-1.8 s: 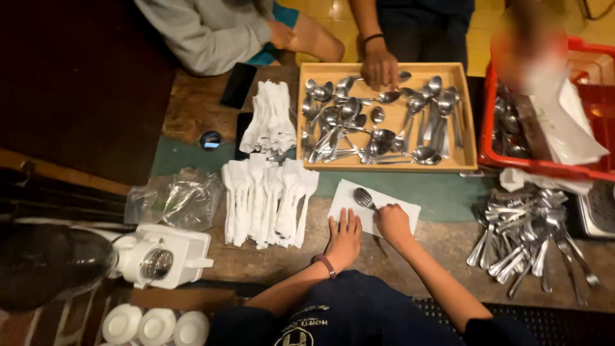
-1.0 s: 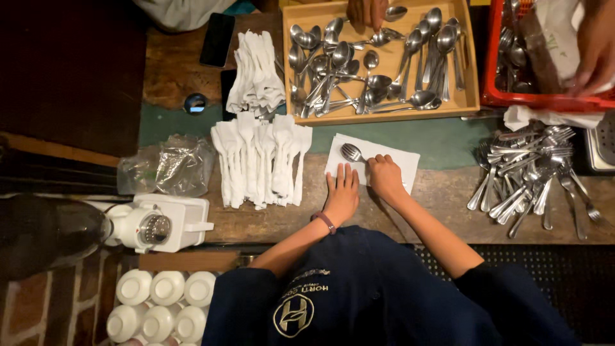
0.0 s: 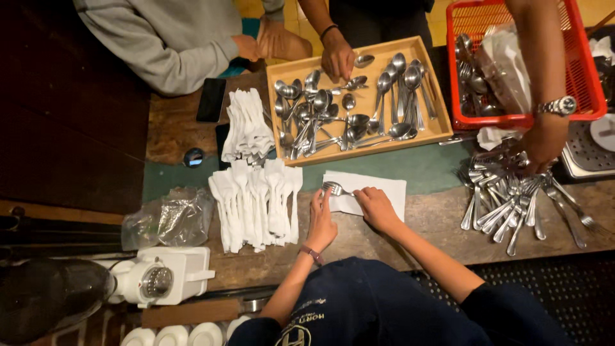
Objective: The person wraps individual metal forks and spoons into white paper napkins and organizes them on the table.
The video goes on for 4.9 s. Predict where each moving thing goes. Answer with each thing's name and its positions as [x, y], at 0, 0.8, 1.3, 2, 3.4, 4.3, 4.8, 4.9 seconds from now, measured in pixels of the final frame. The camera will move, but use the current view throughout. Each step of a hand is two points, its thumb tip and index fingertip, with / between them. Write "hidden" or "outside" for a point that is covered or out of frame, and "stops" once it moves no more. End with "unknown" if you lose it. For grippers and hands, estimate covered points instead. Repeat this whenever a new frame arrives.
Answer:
white paper napkin: [365, 195] [366, 195] [362, 194] [362, 191] [371, 196] [364, 188] [369, 183] [369, 184]
left hand: [330, 221]/[329, 189] [329, 215]/[329, 192] [320, 204]/[310, 191] [320, 202]/[315, 194] [336, 194]/[334, 192] [334, 190]/[331, 189] [344, 199]/[342, 190] [341, 193]/[332, 183]
right hand: [362, 202]/[355, 192] [365, 204]/[357, 192] [363, 201]/[356, 190] [359, 198]/[354, 189] [362, 210]/[355, 200] [350, 190]/[355, 188] [348, 182]/[347, 170] [348, 186]/[347, 170]

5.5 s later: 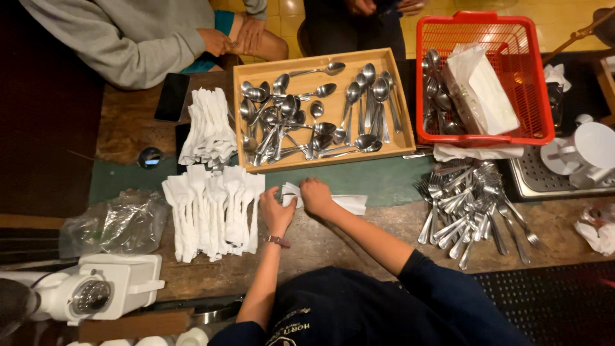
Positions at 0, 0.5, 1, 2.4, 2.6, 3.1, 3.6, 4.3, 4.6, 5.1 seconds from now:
white paper napkin: [327, 201] [318, 206] [323, 208] [318, 217] [318, 218] [316, 213] [314, 218] [322, 233] [329, 227] [427, 244]
left hand: [296, 199]/[279, 190] [295, 199]/[284, 192] [294, 196]/[285, 191] [301, 201]/[288, 199] [299, 199]/[288, 198] [296, 195]/[275, 186] [307, 237]/[313, 231] [314, 245]/[317, 239] [314, 225]/[303, 222] [408, 221]/[407, 210]
right hand: [307, 196]/[305, 189] [304, 204]/[301, 199] [306, 213]/[303, 207] [329, 247]/[320, 235] [329, 253]/[314, 234] [325, 250]/[315, 229] [325, 248]/[315, 233] [310, 221]/[316, 215] [322, 216]/[322, 210] [422, 238]/[414, 227]

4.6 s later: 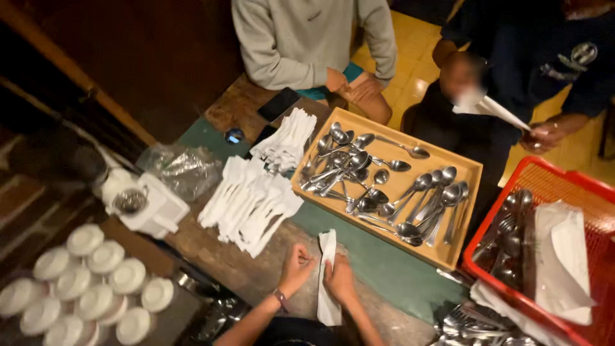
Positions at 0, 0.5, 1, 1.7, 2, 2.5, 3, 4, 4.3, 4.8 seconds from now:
white paper napkin: [328, 275] outside outside outside [189, 335] [219, 294] [290, 261] [322, 258] [301, 266] [308, 236]
left hand: [316, 262]/[310, 253] [397, 318]/[405, 309] outside outside [173, 341]/[183, 340] [211, 292]/[212, 298] [288, 247]/[299, 249] [299, 232]/[332, 215] [284, 252]/[312, 270] [296, 233]/[320, 212]
right hand: [329, 261]/[332, 256] [401, 345]/[400, 329] outside outside [202, 306]/[198, 307] [221, 307]/[223, 298] [286, 272]/[289, 266] [316, 264]/[324, 241] [301, 278]/[307, 251] [304, 257]/[308, 253]

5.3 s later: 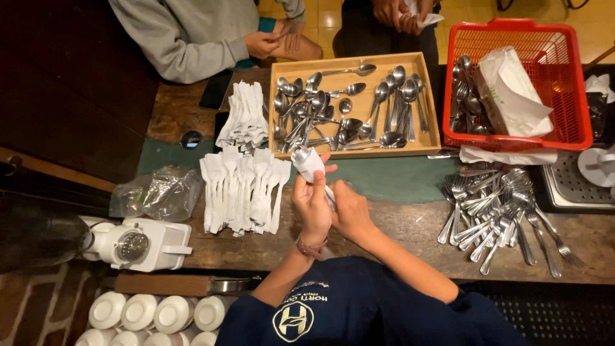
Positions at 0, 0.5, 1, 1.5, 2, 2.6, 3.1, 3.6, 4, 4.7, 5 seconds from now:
white paper napkin: [318, 179] [343, 191] [333, 185] [325, 180] [336, 191] [365, 144] [350, 158] [342, 160] [331, 154] [324, 174] [316, 175]
left hand: [321, 172]/[321, 159] [324, 177]/[354, 166] [335, 180]/[341, 172] [327, 170]/[330, 167] [317, 175]/[343, 160] [352, 125]/[363, 120] [338, 136]/[346, 130] [341, 140]/[336, 135] [335, 138]/[327, 133] [312, 142]/[335, 132] [298, 146]/[314, 135]
right hand: [324, 203]/[333, 192] [337, 213]/[328, 197] [335, 216]/[331, 205] [328, 204]/[336, 201] [350, 208]/[337, 203] [371, 159]/[366, 166] [358, 173]/[352, 183] [347, 188]/[353, 188] [341, 187]/[346, 186] [330, 206]/[331, 200] [335, 202]/[336, 199]

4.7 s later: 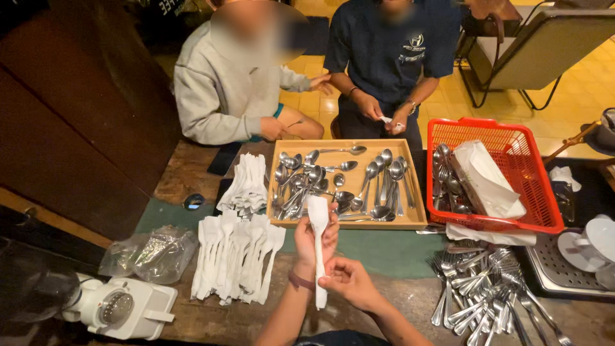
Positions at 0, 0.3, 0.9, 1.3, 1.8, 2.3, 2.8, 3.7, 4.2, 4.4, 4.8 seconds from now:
white paper napkin: [319, 248] [312, 248] [316, 237] [347, 180] [337, 208] [326, 235] [283, 281] [247, 242] [238, 241] hidden hidden
left hand: [311, 216]/[332, 209] [297, 219]/[312, 210] [308, 212]/[304, 208] [315, 152]/[311, 139] [262, 41]/[263, 41] [318, 285]/[324, 287] [290, 305]/[292, 299] [243, 246]/[239, 245] [236, 252]/[235, 252] [241, 253]/[235, 244] [351, 290]/[337, 262]
right hand: [322, 280]/[325, 274] [328, 277]/[329, 274] [325, 267]/[325, 261] [363, 204]/[363, 213] [415, 174]/[418, 185] [339, 265]/[340, 279] [296, 317]/[288, 313] [243, 275]/[246, 280] [246, 289]/[248, 295] [260, 315]/[258, 321] outside

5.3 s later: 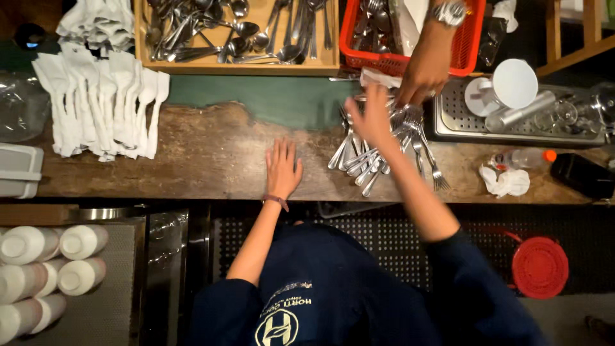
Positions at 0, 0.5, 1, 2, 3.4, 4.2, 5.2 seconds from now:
white paper napkin: hidden outside [268, 94] [211, 151] [219, 134] [229, 137] [231, 144]
left hand: [297, 159]/[289, 139] [301, 157]/[297, 142] [252, 145]/[244, 128] [170, 174]/[172, 170] [185, 149]/[181, 142] [190, 140]/[187, 137] [234, 158]/[243, 141]
right hand: [349, 101]/[365, 84] outside [285, 137]/[264, 125] [239, 194]/[244, 188] [262, 136]/[268, 141] [267, 144]/[272, 149] [271, 155]/[276, 159]

